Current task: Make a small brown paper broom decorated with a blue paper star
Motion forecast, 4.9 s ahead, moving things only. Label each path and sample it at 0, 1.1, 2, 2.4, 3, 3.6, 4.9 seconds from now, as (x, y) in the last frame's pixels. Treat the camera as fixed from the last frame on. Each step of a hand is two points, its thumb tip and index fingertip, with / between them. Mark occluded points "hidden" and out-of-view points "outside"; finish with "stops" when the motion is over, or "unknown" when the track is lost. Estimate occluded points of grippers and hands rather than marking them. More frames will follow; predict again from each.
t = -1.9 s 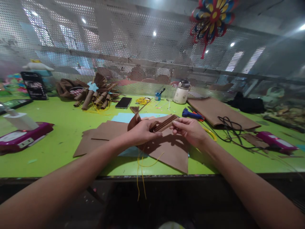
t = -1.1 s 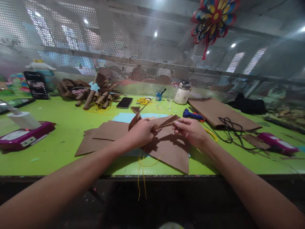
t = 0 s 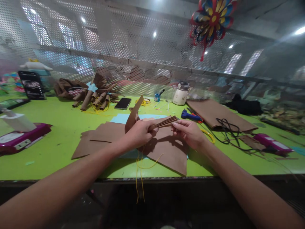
pleated brown paper piece: (166, 122) (165, 131) (162, 127) (161, 126) (161, 126) (162, 126) (158, 125)
left hand: (156, 133)/(158, 133) (162, 136)/(159, 138) (164, 136)/(160, 137) (164, 135)/(160, 135) (163, 136)/(162, 133) (164, 135)/(159, 135) (153, 113)/(158, 126)
right hand: (174, 125)/(174, 127) (172, 127)/(171, 129) (167, 136)/(168, 139) (167, 138)/(168, 140) (166, 139)/(167, 140) (167, 138)/(168, 140) (168, 136)/(167, 139)

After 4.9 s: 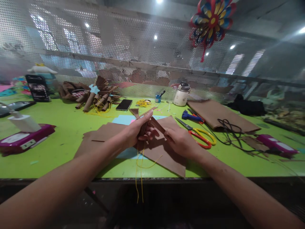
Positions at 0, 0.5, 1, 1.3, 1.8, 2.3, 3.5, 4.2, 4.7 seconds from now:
pleated brown paper piece: (158, 126) (157, 133) (159, 128) (160, 126) (160, 126) (159, 128) (157, 127) (158, 120) (155, 125)
left hand: (153, 114)/(158, 126) (161, 130)/(158, 134) (159, 127)/(160, 127) (157, 125)/(158, 126) (156, 125)/(154, 126) (159, 128)/(157, 128) (153, 121)/(151, 126) (153, 118)/(151, 121) (151, 118)/(149, 122)
right hand: (169, 136)/(167, 139) (172, 133)/(169, 137) (174, 131)/(172, 136) (173, 131)/(172, 137) (173, 131)/(172, 137) (173, 132)/(173, 138) (172, 132)/(172, 138) (155, 127)/(155, 127) (155, 133)/(156, 135)

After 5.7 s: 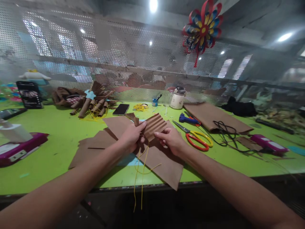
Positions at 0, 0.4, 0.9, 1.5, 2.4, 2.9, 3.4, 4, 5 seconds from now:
pleated brown paper piece: (155, 127) (153, 125) (148, 121) (144, 112) (143, 108) (142, 106) (142, 107) (141, 107) (147, 113)
brown paper broom roll with yellow string: (142, 134) (141, 133) (139, 130) (136, 124) (132, 122) (132, 122) (131, 122) (131, 122) (132, 126)
red and yellow handled scissors: (193, 137) (193, 137) (193, 131) (193, 124) (161, 136) (160, 134) (160, 135) (162, 136) (160, 135)
left hand: (148, 123)/(148, 127) (148, 123)/(147, 125) (144, 123)/(142, 122) (139, 115)/(138, 115) (136, 111)/(136, 110) (135, 110)/(134, 109) (135, 110)/(133, 109) (135, 110)/(133, 110) (142, 115)/(142, 115)
right hand: (155, 134)/(159, 137) (161, 130)/(164, 133) unknown

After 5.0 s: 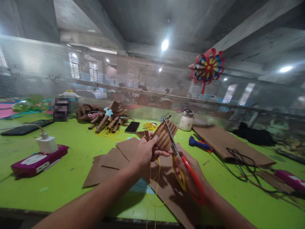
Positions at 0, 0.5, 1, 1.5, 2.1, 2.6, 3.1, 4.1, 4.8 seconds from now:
pleated brown paper piece: (165, 135) (165, 135) (167, 136) (169, 139) (165, 138) (159, 132) (151, 124) (152, 126) (152, 126)
brown paper broom roll with yellow string: (151, 146) (151, 146) (152, 148) (153, 150) (152, 146) (150, 143) (145, 141) stops
red and yellow handled scissors: (180, 160) (181, 159) hidden hidden (186, 156) (186, 156) (182, 158) (172, 162) (172, 162)
left hand: (160, 137)/(159, 137) (162, 137)/(160, 138) (163, 140)/(163, 142) (166, 142)/(166, 146) (162, 138)/(160, 143) (157, 133)/(152, 135) (148, 128)/(145, 131) (149, 130)/(146, 134) (151, 131)/(147, 135)

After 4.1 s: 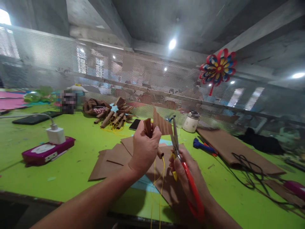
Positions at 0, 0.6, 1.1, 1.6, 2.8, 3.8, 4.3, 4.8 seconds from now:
pleated brown paper piece: (162, 123) (161, 124) (162, 124) (161, 124) (163, 127) (176, 145) (181, 154) (180, 158)
brown paper broom roll with yellow string: (154, 139) (154, 140) (154, 140) (154, 139) (154, 139) (162, 145) (165, 156) (168, 158)
red and yellow handled scissors: (181, 162) (180, 162) (181, 162) (181, 161) (187, 158) (217, 166) stops
left hand: (158, 127)/(155, 131) (160, 129)/(156, 133) (160, 129)/(156, 133) (160, 129)/(155, 133) (161, 130)/(155, 132) (173, 142)/(170, 146) (178, 152)/(178, 158) (179, 157)/(174, 161)
right hand: (174, 160)/(171, 156) (174, 161)/(170, 153) (174, 159)/(171, 155) (174, 158)/(170, 154) (179, 153)/(180, 151) (185, 146)/(182, 151) (182, 151)/(178, 152) (178, 151)/(177, 156)

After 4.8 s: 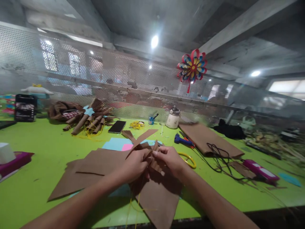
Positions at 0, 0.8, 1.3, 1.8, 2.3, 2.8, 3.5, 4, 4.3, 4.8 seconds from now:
pleated brown paper piece: (156, 160) (159, 161) (153, 153) (153, 153) (153, 153) (153, 152) (156, 152) (157, 150) (159, 149) (159, 147)
brown paper broom roll with yellow string: (144, 162) (144, 162) (142, 161) (143, 162) (143, 161) (142, 160) (142, 160) (141, 169) (141, 164) (142, 158)
left hand: (155, 158)/(150, 163) (157, 158)/(156, 162) (155, 158)/(155, 159) (157, 161)/(161, 158) (154, 160)/(154, 167) (156, 161)/(159, 162) (156, 157)/(160, 163) (158, 156)/(159, 157) (157, 158)/(155, 161) (157, 157)/(155, 164)
right hand: (153, 153)/(154, 158) (162, 144)/(161, 147) (153, 155)/(157, 160) (152, 156)/(156, 160) (151, 159)/(157, 163) (153, 158)/(157, 163) (152, 153)/(156, 160) (154, 153)/(157, 160) (155, 151)/(159, 158) (154, 153)/(157, 156)

